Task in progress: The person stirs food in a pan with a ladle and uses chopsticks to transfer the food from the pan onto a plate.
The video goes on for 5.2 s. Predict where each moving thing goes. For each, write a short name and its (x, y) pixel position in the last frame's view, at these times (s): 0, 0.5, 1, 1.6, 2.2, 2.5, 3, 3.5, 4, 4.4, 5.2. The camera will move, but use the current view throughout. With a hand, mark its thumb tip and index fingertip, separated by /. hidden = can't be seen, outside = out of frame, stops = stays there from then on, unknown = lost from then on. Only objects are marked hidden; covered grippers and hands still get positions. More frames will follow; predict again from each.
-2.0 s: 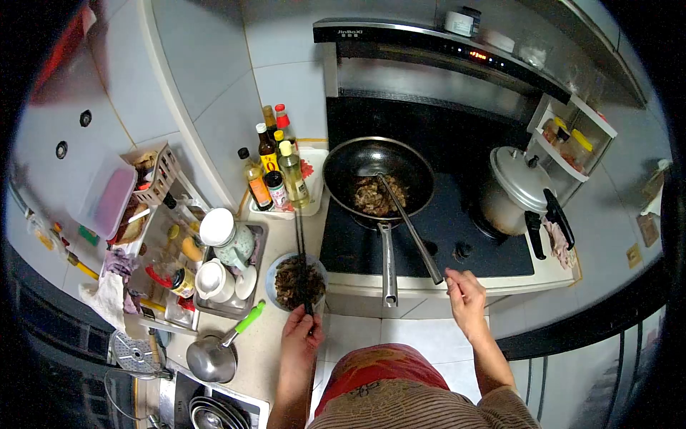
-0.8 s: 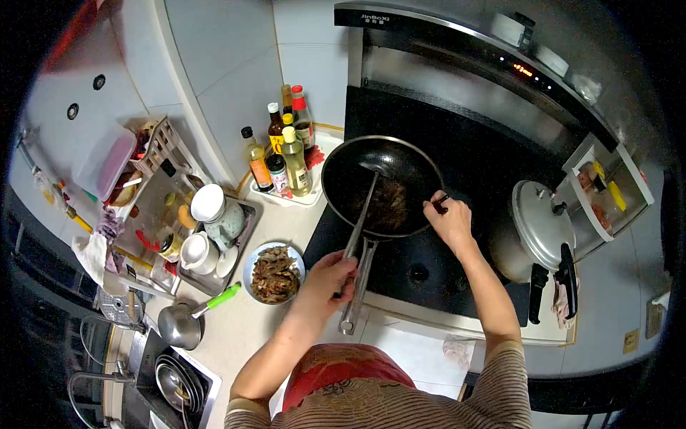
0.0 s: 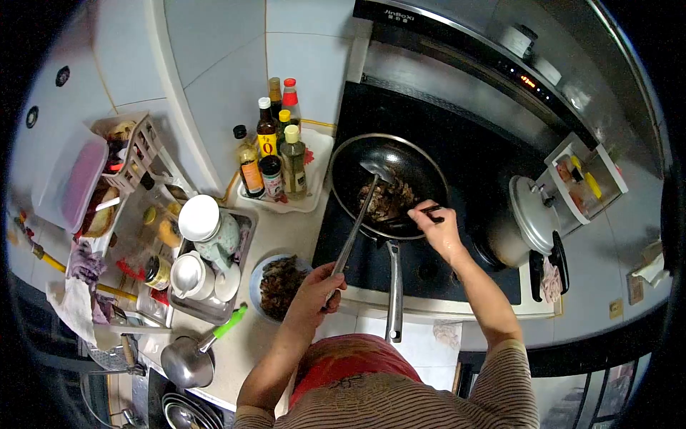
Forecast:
black chopsticks: (413, 219) (435, 205) (421, 206) (434, 210) (426, 223) (423, 215) (427, 217) (446, 210) (409, 208) (414, 207) (431, 209)
long metal ladle: (355, 227) (362, 228) (363, 230) (362, 231) (363, 232) (357, 228) (359, 227) (361, 227) (364, 226) (365, 226) (370, 226)
right hand: (414, 212)/(416, 214) (448, 192)/(451, 204) (430, 197)/(431, 205) (440, 202)/(441, 213) (425, 225)/(428, 224) (424, 214)/(427, 218) (425, 222)/(432, 220) (453, 204)/(454, 212) (415, 204)/(418, 208) (420, 201)/(421, 208) (440, 198)/(442, 207)

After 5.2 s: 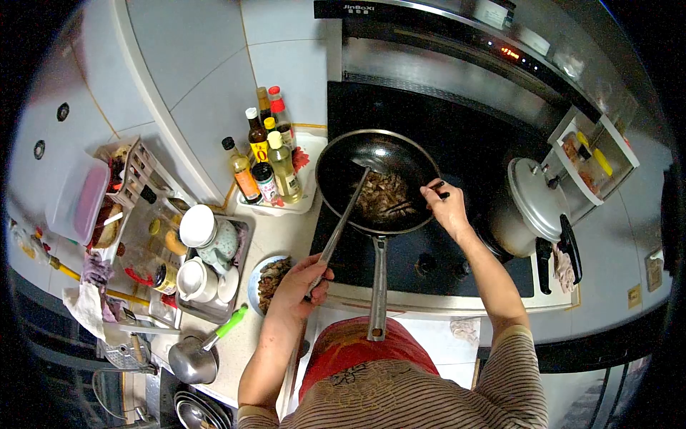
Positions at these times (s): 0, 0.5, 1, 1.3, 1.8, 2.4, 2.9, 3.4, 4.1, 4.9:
black chopsticks: (416, 201) (430, 199) (449, 237) (438, 216) (432, 200) (438, 194) (454, 197) (443, 205) (423, 201) (257, 290)
light blue plate of fried fish: (273, 283) (273, 283) (273, 283) (273, 283) (273, 283) (273, 283) (273, 283) (280, 289) (279, 285) (244, 307)
piece of fried fish: hidden hidden hidden hidden hidden hidden (406, 194) (411, 178) (385, 173) (219, 318)
left hand: (321, 262)/(323, 261) (324, 261)/(328, 263) (336, 264)/(339, 258) (329, 270)/(329, 258) (324, 284)/(325, 271) (325, 285)/(325, 273) (322, 284)/(328, 274) (291, 313)/(302, 312) (273, 310)/(266, 302) (241, 347)/(231, 333)
right hand: (424, 188)/(428, 198) (441, 189)/(444, 195) (457, 232)/(455, 236) (448, 211)/(450, 212) (438, 197)/(442, 198) (451, 185)/(452, 188) (474, 186)/(470, 192) (450, 208)/(452, 205) (429, 203)/(431, 199) (269, 268)/(269, 270)

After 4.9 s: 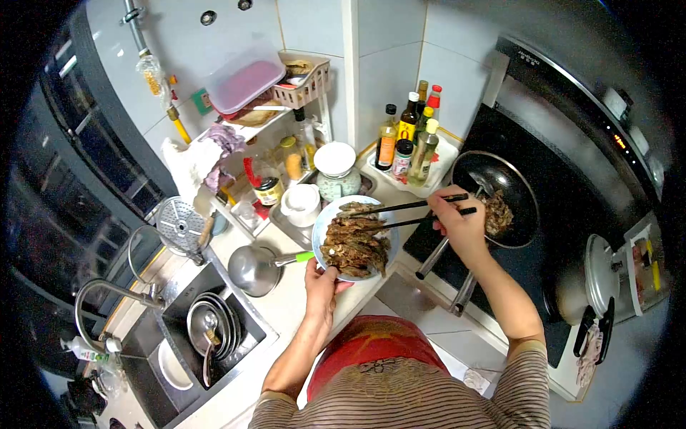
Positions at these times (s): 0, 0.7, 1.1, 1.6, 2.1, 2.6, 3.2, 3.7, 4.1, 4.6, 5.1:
black chopsticks: (413, 212) (415, 225) (542, 220) (536, 222) (546, 224) (539, 218) (546, 218) (542, 213) (527, 238) (527, 238) (518, 235)
light blue plate of fried fish: (355, 238) (349, 251) (374, 254) (380, 252) (379, 249) (381, 249) (383, 248) (383, 246) stops
piece of fried fish: (362, 221) (351, 236) hidden hidden hidden hidden hidden hidden hidden hidden hidden
left hand: (335, 269)/(328, 255) (329, 282)/(321, 267) (350, 281)/(344, 269) (357, 277)/(351, 268) stops
right hand: (435, 198)/(431, 201) (442, 210)/(439, 212) (545, 205)/(542, 210) (550, 216)/(549, 221) (562, 220)/(561, 226) (552, 212)/(550, 217) (561, 213)/(559, 219) (552, 208)/(552, 210) (534, 239)/(536, 237) (541, 234)/(541, 237) (532, 231)/(530, 236)

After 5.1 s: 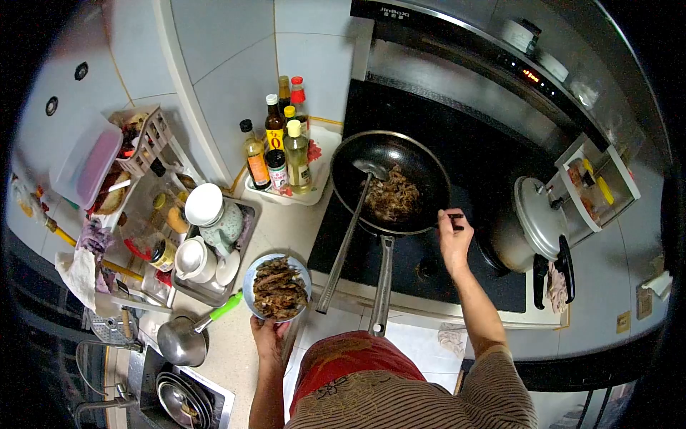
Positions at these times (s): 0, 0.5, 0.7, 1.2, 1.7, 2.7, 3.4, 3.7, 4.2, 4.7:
black chopsticks: (427, 220) (426, 208) (423, 208) (447, 198) (447, 208) (460, 218) (449, 216) (430, 215) (443, 232) (449, 229)
heap of fried fish bits: (392, 195) (391, 195) (392, 194) (393, 196) (394, 195) (405, 209) (401, 209) (397, 207) (402, 204) (402, 204)
left hand: (273, 317)/(262, 308) (273, 317)/(262, 307) (272, 317)/(262, 307) (273, 315)/(261, 307) (267, 324)/(259, 322) (335, 284)/(336, 273) (325, 279)/(327, 265) (326, 277)/(324, 265) (313, 274)/(304, 257) (322, 278)/(313, 261)
right hand: (442, 211)/(442, 216) (439, 197)/(440, 202) (435, 195)/(436, 199) (459, 195)/(460, 199) (458, 203)/(459, 205) (474, 215)/(474, 216) (461, 215)/(463, 215) (432, 217)/(435, 217) (444, 236)/(447, 234) (460, 227)/(462, 227)

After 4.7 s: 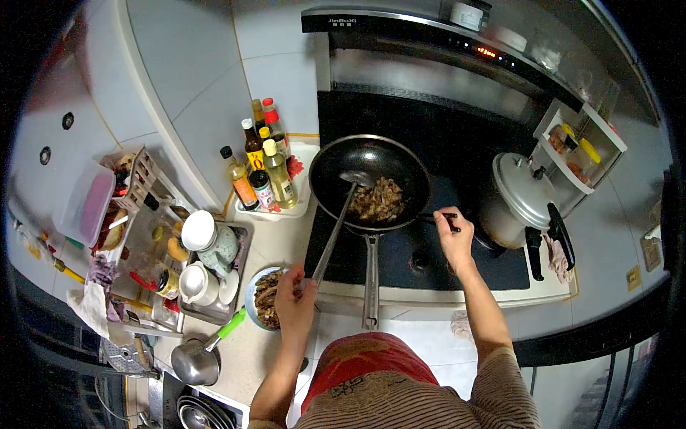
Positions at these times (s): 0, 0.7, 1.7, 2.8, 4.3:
black chopsticks: (427, 217) (421, 187) (430, 183) (423, 193) (383, 181)
left hand: (310, 282)/(300, 267) (323, 292)/(319, 279) (319, 293)/(317, 281) (320, 291)/(317, 279) (299, 282)/(304, 273)
right hand: (437, 214)/(440, 213) (426, 184)/(431, 186) (445, 173)/(445, 178) (431, 190)/(435, 192) (385, 181)/(389, 178)

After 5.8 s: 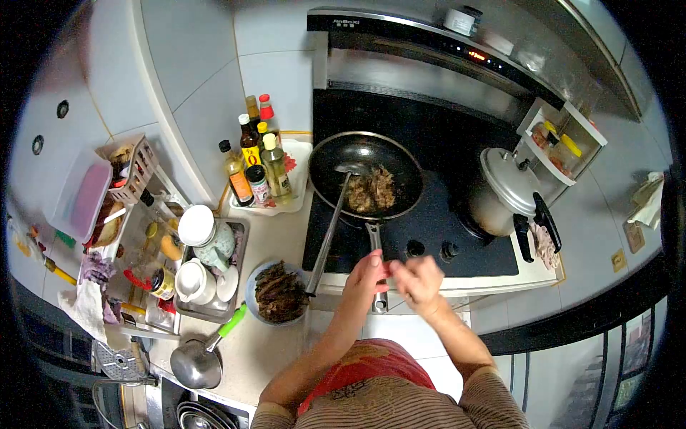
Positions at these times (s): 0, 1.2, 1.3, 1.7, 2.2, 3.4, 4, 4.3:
black chopsticks: hidden (273, 329) (270, 334) (282, 351) (325, 343) (401, 173) (407, 173) (417, 181)
left hand: (375, 258)/(385, 259) (286, 335)/(286, 328) (282, 341)/(282, 333) (283, 345)/(289, 339) (323, 337)/(337, 333) (329, 284)/(322, 268) (333, 291)/(323, 275) (336, 291)/(326, 275)
right hand: (398, 278)/(393, 266) (411, 249)/(422, 247) (419, 247)/(421, 247) (351, 360)/(340, 351) (351, 364)/(350, 362) (400, 167)/(404, 173) (413, 163)/(420, 170) (421, 173)/(427, 181)

